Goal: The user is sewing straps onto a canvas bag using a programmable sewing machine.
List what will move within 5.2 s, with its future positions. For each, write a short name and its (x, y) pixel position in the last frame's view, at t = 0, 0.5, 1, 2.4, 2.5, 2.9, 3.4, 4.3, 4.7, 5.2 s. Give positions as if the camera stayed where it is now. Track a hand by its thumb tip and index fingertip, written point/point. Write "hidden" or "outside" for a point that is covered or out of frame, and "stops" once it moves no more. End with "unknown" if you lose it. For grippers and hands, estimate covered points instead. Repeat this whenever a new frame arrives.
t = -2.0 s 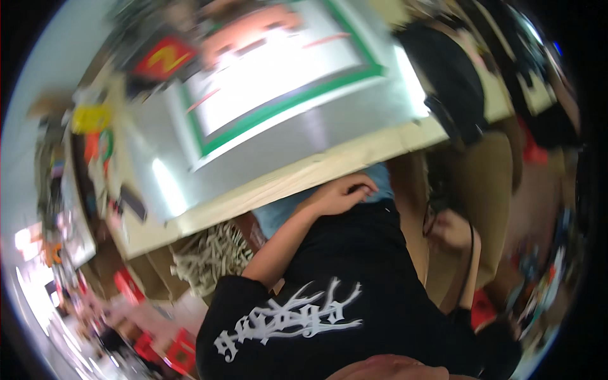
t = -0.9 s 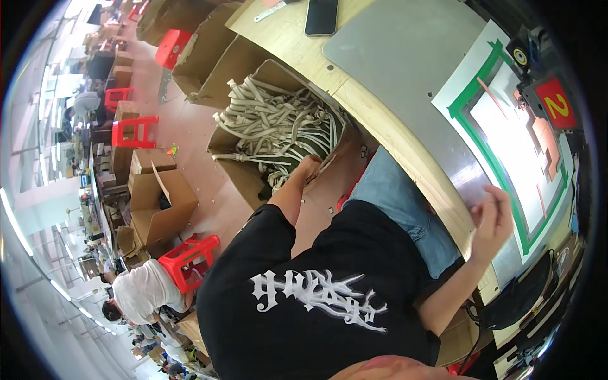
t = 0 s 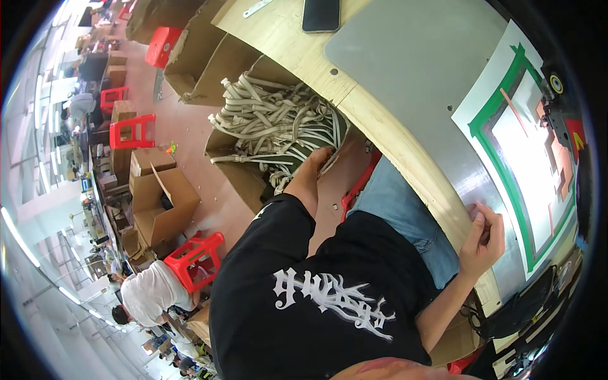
olive green canvas bag with white-trimmed straps: (304, 156) (290, 173) (281, 172) (473, 315) (473, 278) (499, 286) (525, 278) (521, 247) (355, 11) hidden
left hand: (334, 150)/(337, 152) (253, 140)/(261, 134) (179, 128)/(164, 96) (464, 203)/(481, 198) (444, 265)/(457, 260) (420, 273)/(448, 250) (451, 246)/(477, 236) (397, 12)/outside (155, 27)/outside (460, 269)/(500, 283)
right hand: (482, 212)/(479, 206) (479, 210)/(476, 204) (371, 217)/(380, 182) (539, 258)/(562, 225) (543, 256)/(564, 225) (558, 215)/(564, 198) (538, 233)/(549, 219) (514, 243)/(516, 232) (506, 253)/(505, 246) (485, 274)/(492, 246)

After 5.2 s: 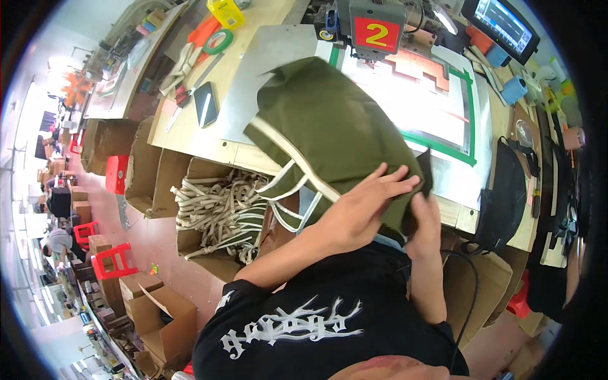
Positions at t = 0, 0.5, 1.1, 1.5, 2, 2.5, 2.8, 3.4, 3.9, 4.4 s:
olive green canvas bag with white-trimmed straps: (333, 133) (376, 151) (391, 133) (388, 131) (387, 132) (391, 141) (396, 142) (397, 143) (399, 141) (394, 135)
left hand: (376, 208)/(410, 184) (306, 148)/(311, 131) (284, 221)/(285, 202) (289, 215)/(292, 197) (342, 274)/(362, 252) (375, 269)/(409, 248) (364, 261)/(401, 238) (365, 237)/(380, 232) (325, 72)/(318, 65) (310, 80)/(304, 50)
right hand: (411, 196)/(404, 177) (463, 150)/(461, 146) (487, 115)/(487, 117) (484, 114)/(483, 114) (484, 114)/(483, 115) (483, 113)/(482, 114) (491, 115)/(488, 117) (486, 119)/(483, 119) (484, 128)/(484, 120) (481, 115)/(481, 110)

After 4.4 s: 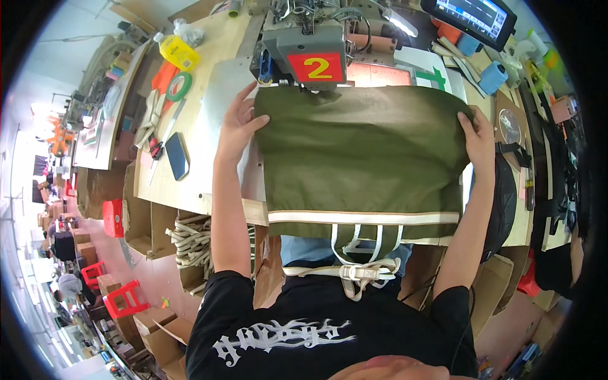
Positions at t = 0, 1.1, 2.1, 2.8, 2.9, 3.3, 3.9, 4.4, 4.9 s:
olive green canvas bag with white-trimmed straps: (363, 160) (368, 182) (368, 186) (360, 183) (361, 183) (365, 182) (358, 161) (356, 175) (356, 178)
left hand: (267, 118)/(256, 85) (256, 166)/(272, 156) (296, 166)/(309, 148) (323, 159)/(332, 135) (319, 160)/(330, 136) (297, 151)/(307, 126) (277, 114)/(277, 109) (271, 146)/(277, 133) (293, 160)/(307, 142)
right hand: (458, 115)/(458, 109) (482, 173)/(474, 173) (453, 150)/(459, 132) (387, 160)/(391, 132) (391, 158)/(394, 131) (449, 162)/(456, 139) (456, 137)/(459, 129) (458, 164)/(461, 155) (457, 184)/(454, 177)

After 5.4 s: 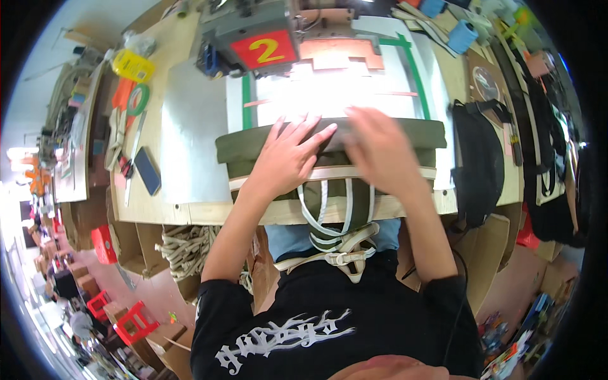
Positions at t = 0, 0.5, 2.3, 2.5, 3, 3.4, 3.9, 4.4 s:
olive green canvas bag with white-trimmed straps: (333, 157) (333, 155) (328, 113) (330, 99) (331, 90) (330, 88) (332, 82) (331, 80)
left hand: (312, 155)/(332, 128) (285, 150)/(294, 125) (243, 106)/(247, 97) (246, 91)/(246, 82) (241, 81)/(232, 73) (261, 93)/(260, 84) (261, 85)/(259, 83) (260, 85)/(258, 86)
right hand: (353, 140)/(351, 113) (377, 129)/(387, 98) (418, 80)/(419, 79) (414, 70)/(415, 69) (417, 50)/(429, 39) (394, 87)/(397, 66) (392, 75)/(393, 55) unknown

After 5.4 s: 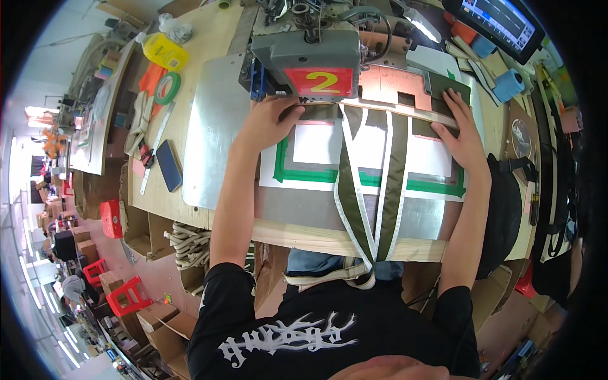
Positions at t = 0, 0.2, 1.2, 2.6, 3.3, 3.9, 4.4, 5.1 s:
right hand: (436, 124)/(446, 93) (441, 128)/(451, 97) (447, 128)/(454, 97) (438, 132)/(433, 117) (439, 130)/(432, 112) (440, 133)/(435, 118) (441, 132)/(436, 116) unknown

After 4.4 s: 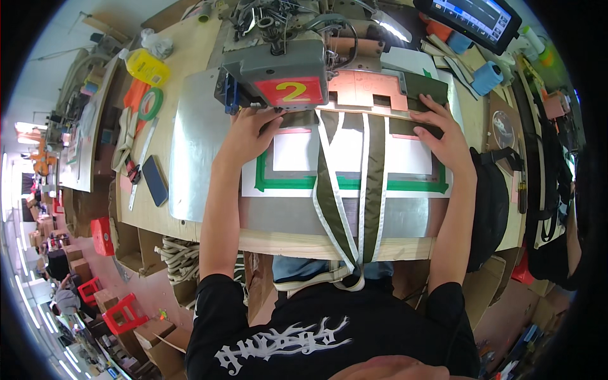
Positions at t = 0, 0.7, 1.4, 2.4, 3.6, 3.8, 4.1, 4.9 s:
left hand: (277, 123)/(280, 113) (277, 123)/(280, 114) (277, 122)/(279, 112) (344, 166)/(348, 149) (343, 165)/(346, 148) (342, 165)/(345, 148) (338, 185)/(349, 159) (331, 170)/(328, 145)

